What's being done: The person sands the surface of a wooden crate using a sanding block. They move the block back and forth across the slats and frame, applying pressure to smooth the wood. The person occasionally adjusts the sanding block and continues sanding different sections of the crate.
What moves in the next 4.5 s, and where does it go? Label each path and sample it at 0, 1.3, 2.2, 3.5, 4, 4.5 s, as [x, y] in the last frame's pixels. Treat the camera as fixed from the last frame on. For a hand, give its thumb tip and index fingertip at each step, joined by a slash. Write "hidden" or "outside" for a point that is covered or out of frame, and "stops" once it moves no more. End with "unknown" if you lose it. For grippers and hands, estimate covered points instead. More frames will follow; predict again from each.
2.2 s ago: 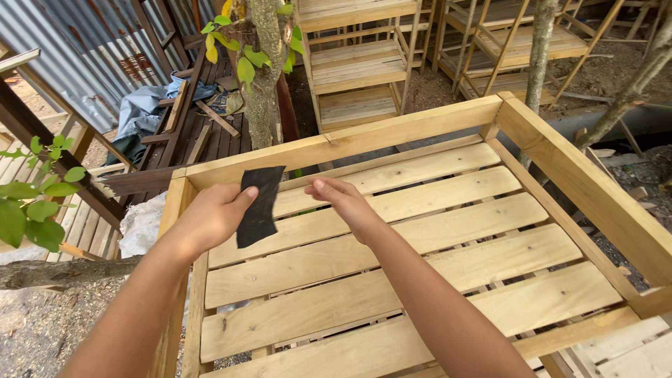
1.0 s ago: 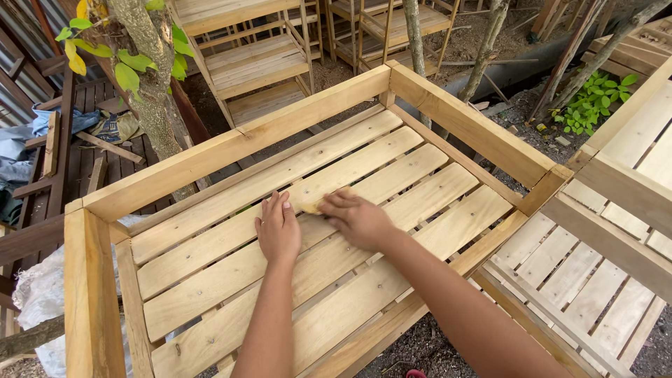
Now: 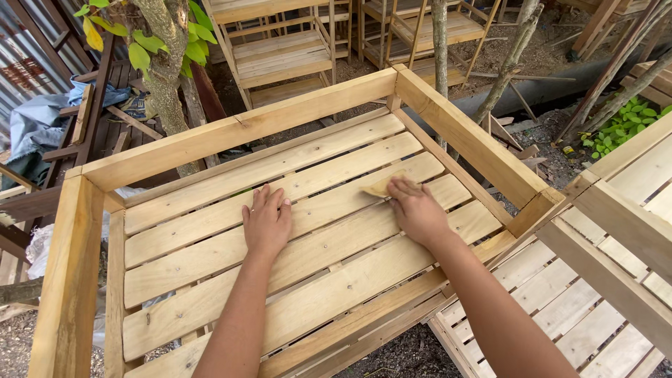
tan and black sandpaper sheet: [387, 185] [430, 189] [411, 186] [349, 197] [352, 194] [339, 208]
left hand: [287, 202]/[281, 191] [326, 211]/[315, 193] [325, 213]/[317, 192] [317, 214]/[317, 194] [317, 213]/[318, 195] [299, 208]/[281, 189]
right hand: [387, 204]/[384, 186] [420, 204]/[417, 186] [393, 208]/[392, 190] [345, 215]/[343, 194] [342, 208]/[341, 193] [343, 222]/[333, 201]

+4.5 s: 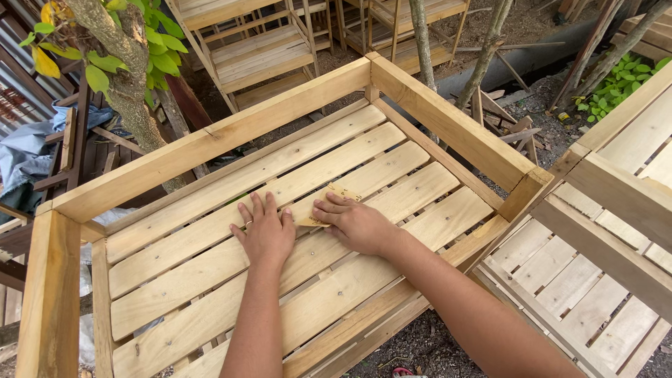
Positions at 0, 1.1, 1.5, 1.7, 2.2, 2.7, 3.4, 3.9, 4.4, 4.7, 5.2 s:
tan and black sandpaper sheet: [326, 207] [349, 196] [375, 180] [340, 203] [375, 177] [368, 181] [338, 214] [349, 197] [364, 184] [342, 207] [352, 189]
left hand: [284, 211]/[264, 194] [288, 212]/[267, 195] [288, 211]/[267, 194] [288, 211]/[268, 195] [289, 210]/[271, 194] [290, 209]/[272, 192] [292, 210]/[274, 193] [293, 211]/[274, 193] [292, 211]/[275, 193] [292, 211]/[274, 194] [305, 215]/[288, 193]
right hand: [330, 221]/[318, 200] [337, 215]/[331, 194] [346, 202]/[345, 182] [335, 215]/[328, 199] [346, 201]/[345, 180] [343, 201]/[341, 180] [333, 234]/[324, 214] [334, 220]/[330, 199] [347, 205]/[344, 186] [331, 233]/[323, 215] [336, 207]/[335, 185]

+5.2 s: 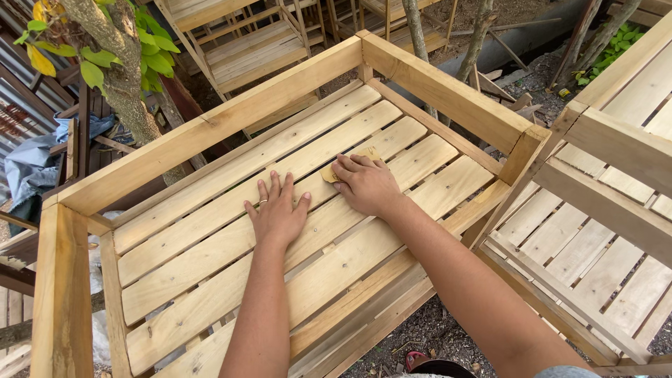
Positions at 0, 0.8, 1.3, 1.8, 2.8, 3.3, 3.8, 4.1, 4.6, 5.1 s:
tan and black sandpaper sheet: [352, 166] [336, 176] [354, 161] [339, 169] [346, 172] [356, 161] [392, 147] [307, 197] [301, 193] [357, 88]
left hand: [306, 194]/[288, 175] [298, 191]/[295, 174] [291, 192]/[278, 174] [293, 188]/[284, 174] [277, 191]/[266, 174] [282, 191]/[265, 173] [273, 195]/[269, 180] [275, 197]/[267, 180] [255, 208]/[252, 184] [231, 190]/[218, 174]
right hand: [337, 184]/[335, 163] [323, 192]/[316, 175] [330, 182]/[326, 164] [324, 188]/[318, 173] [330, 188]/[321, 174] [334, 178]/[324, 161] [373, 165]/[365, 150] [297, 229]/[288, 210] [292, 218]/[286, 200] [355, 100]/[358, 89]

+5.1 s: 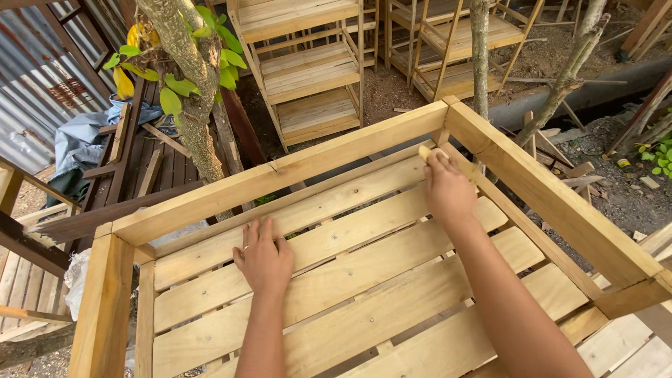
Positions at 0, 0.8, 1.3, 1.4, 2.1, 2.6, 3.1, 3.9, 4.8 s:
tan and black sandpaper sheet: [432, 155] [343, 182] [410, 162] [325, 195] [291, 229] [328, 152] [413, 122] [363, 137] [351, 135]
left hand: [278, 239]/[268, 219] [260, 231]/[249, 217] [267, 230]/[248, 216] [264, 230]/[245, 217] [251, 230]/[247, 215] [253, 226]/[248, 213] [256, 226]/[256, 214] [275, 150]/[275, 148] [285, 152]/[283, 156]
right hand: [428, 169]/[432, 156] [327, 197]/[327, 181] [387, 169]/[392, 156] [314, 215]/[311, 200] [278, 259]/[266, 242] [304, 155]/[307, 139] [382, 126]/[381, 115] [334, 145]/[335, 133] [323, 147]/[325, 146]

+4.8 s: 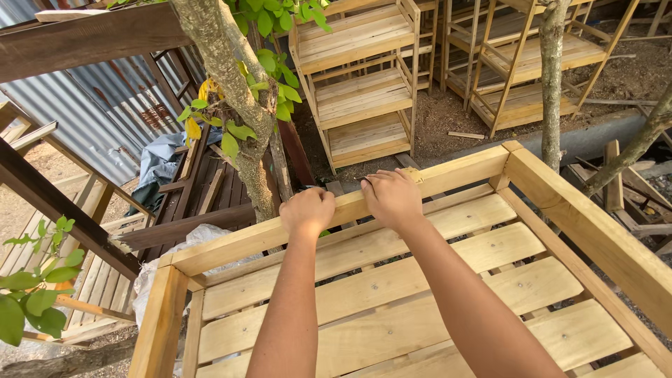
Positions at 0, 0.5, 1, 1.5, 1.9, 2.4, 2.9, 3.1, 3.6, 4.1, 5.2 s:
tan and black sandpaper sheet: [399, 177] [263, 228] [340, 209] [422, 189] [385, 198] [344, 206] [331, 201] [309, 218] [241, 226] [224, 232] [233, 233]
left hand: [331, 193]/[328, 195] [230, 208]/[234, 212] [241, 225]/[240, 237] [239, 225]/[239, 235] [238, 225]/[238, 236] [240, 224]/[238, 234] [240, 224]/[239, 235] [242, 222]/[242, 233] [180, 241]/[181, 254] [184, 243]/[188, 256] [176, 246]/[181, 257]
right hand: [369, 189]/[371, 187] [229, 255]/[229, 231] [307, 207]/[313, 193] [385, 186]/[392, 171] [344, 208]/[346, 195] [313, 212]/[316, 199] [303, 217]/[307, 208] [275, 229]/[276, 209] [216, 247]/[219, 230] [187, 255]/[186, 239] [198, 250]/[203, 231]

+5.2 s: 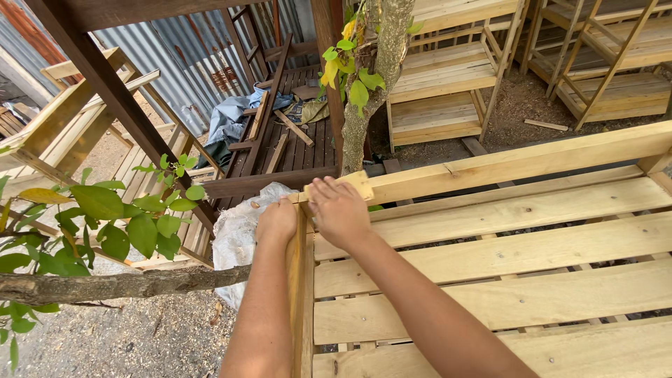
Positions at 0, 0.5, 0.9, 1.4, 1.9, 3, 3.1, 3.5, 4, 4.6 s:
tan and black sandpaper sheet: [344, 188] [370, 183] [390, 180] [363, 184] [386, 181] [322, 197] [322, 195] [382, 193] [463, 180] [471, 178]
left hand: [282, 194]/[280, 207] [283, 193]/[281, 206] [286, 194]/[285, 208] [286, 193]/[287, 209] [286, 193]/[287, 208] [285, 191]/[285, 207] [285, 190]/[284, 205] [291, 189]/[280, 180] [293, 193]/[283, 184] [290, 193]/[281, 192]
right hand: [312, 199]/[314, 182] [348, 190]/[352, 195] [351, 182]/[351, 179] [332, 194]/[328, 181] [368, 203]/[345, 188] [337, 218]/[306, 212] [327, 215]/[299, 211] [383, 213]/[354, 203] [470, 199]/[440, 192] [471, 192]/[440, 185]

